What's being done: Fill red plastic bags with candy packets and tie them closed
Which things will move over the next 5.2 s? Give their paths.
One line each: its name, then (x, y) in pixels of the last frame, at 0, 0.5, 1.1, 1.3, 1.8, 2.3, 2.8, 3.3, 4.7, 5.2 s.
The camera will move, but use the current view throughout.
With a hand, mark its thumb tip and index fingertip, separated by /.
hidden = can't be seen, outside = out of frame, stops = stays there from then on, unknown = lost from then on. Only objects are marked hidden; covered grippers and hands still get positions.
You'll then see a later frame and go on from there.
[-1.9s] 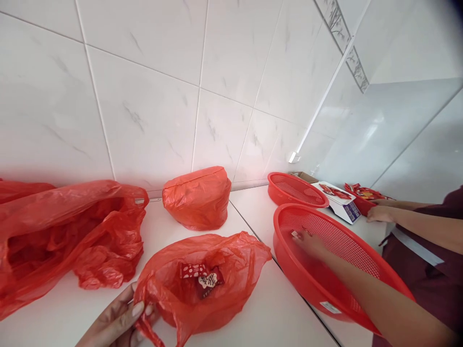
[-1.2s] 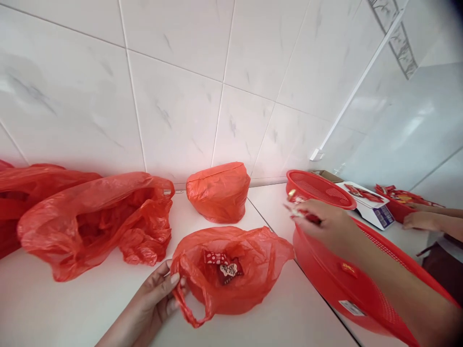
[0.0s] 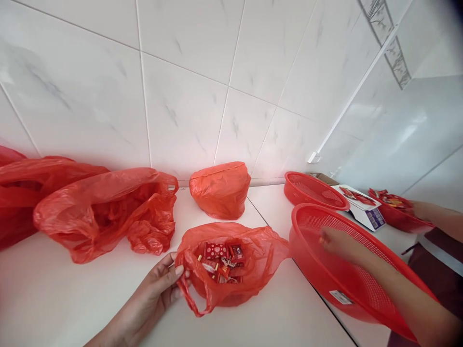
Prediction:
red plastic bag: (228, 265) (221, 268) (229, 247) (218, 250) (211, 273) (211, 268) (211, 266) (213, 261) hidden outside
red plastic bag: (153, 228) (153, 228) (153, 228) (153, 228) (153, 228) (153, 228) (153, 228) (153, 228) (153, 228) (164, 239)
small orange candy packet: (323, 240) (235, 255) hidden hidden hidden hidden hidden hidden hidden hidden
left hand: (187, 267)/(189, 254) (186, 267)/(189, 259) (156, 197)/(146, 181) (173, 200)/(163, 164) (205, 205)/(211, 187) (199, 218)/(203, 226) (199, 214)/(196, 224) (195, 244)/(195, 252) unknown
right hand: (323, 232)/(330, 238) (255, 253)/(244, 235) (306, 213)/(299, 218) (302, 191)/(300, 198) (199, 223)/(196, 209) (214, 201)/(193, 219) (213, 220)/(205, 212) (221, 206)/(213, 203) (190, 234)/(188, 228) (172, 261)/(159, 249)

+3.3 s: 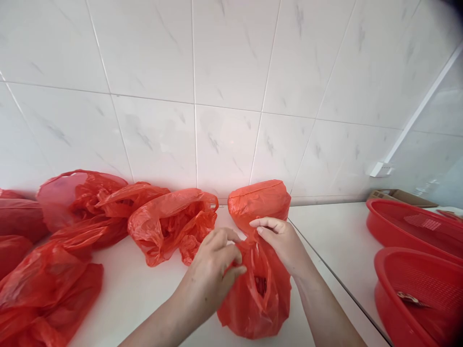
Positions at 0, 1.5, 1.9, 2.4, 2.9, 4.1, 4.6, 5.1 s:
red plastic bag: (255, 289) hidden (27, 278) stops
red plastic bag: (195, 239) (195, 239) (203, 255) (236, 272) (224, 249) (255, 288) (254, 264) (256, 296)
right hand: (260, 228)/(251, 224) (230, 254)/(228, 246) (214, 279)/(203, 263) (256, 289)/(263, 295) (264, 272)/(265, 280) (272, 265)/(268, 274) (296, 254)/(287, 252) (285, 262)/(273, 267)

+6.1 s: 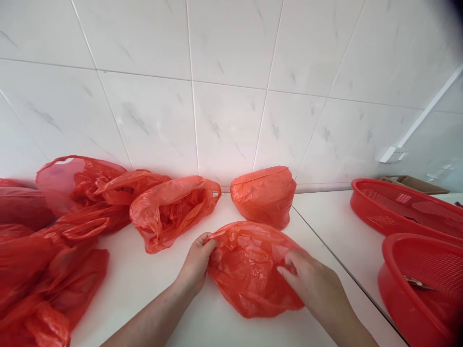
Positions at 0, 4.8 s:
red plastic bag: (253, 270) (264, 277)
handful of red and white candy packets: (415, 282) (356, 246)
left hand: (222, 240)/(216, 245) (231, 271)/(229, 234)
right hand: (287, 268)/(292, 274) (352, 259)/(340, 229)

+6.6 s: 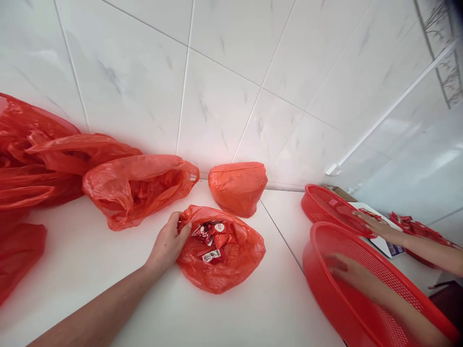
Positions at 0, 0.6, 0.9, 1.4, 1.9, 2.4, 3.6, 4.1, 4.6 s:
red plastic bag: (219, 251) (220, 252) (227, 231) (214, 251) (219, 257) (223, 255) (239, 252) (181, 264) hidden
left hand: (191, 222)/(187, 225) (193, 226)/(190, 222) (184, 199)/(181, 210) (216, 200)/(211, 196) (222, 226)/(233, 221) (214, 217)/(213, 222) (239, 276)/(241, 233) (158, 263)/(188, 254) unknown
right hand: (330, 265)/(327, 262) (253, 259)/(259, 267) (281, 215)/(279, 213) (235, 198)/(227, 190) (230, 201)/(224, 219) (224, 228)/(212, 214) (241, 211)/(236, 211) unknown

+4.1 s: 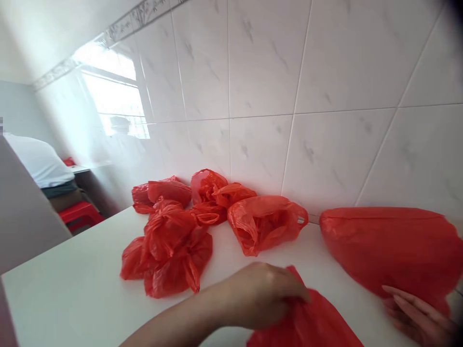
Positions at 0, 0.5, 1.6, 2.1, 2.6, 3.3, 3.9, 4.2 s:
red plastic bag: (307, 318) (143, 200) hidden hidden hidden hidden hidden hidden
red plastic bag: hidden hidden hidden hidden (262, 248) (323, 315) (321, 300) (323, 299)
crumpled red plastic bag: hidden hidden hidden hidden (325, 244) (328, 254) (306, 240) (303, 242)
left hand: (284, 301)/(314, 311) (128, 212)/(125, 204) (286, 215)/(284, 208) (275, 213)/(273, 211) (284, 232)/(288, 239) (316, 317)/(343, 300) (288, 258)/(298, 246) (297, 287)/(319, 289)

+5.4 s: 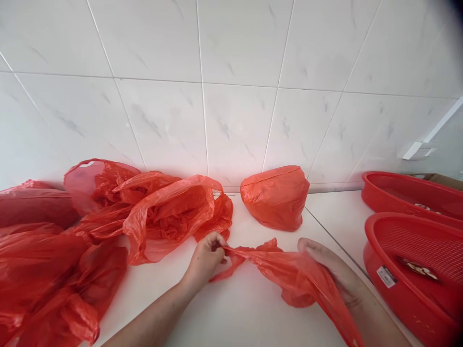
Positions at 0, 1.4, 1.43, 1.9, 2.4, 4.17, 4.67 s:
red plastic bag: (286, 273) (258, 270) (251, 268) (255, 287) (253, 288) (260, 275) hidden
left hand: (226, 253)/(224, 248) (255, 300)/(273, 311) (261, 307)/(273, 318) (225, 274)/(241, 257) (236, 303)/(247, 266) (269, 327)/(280, 314) unknown

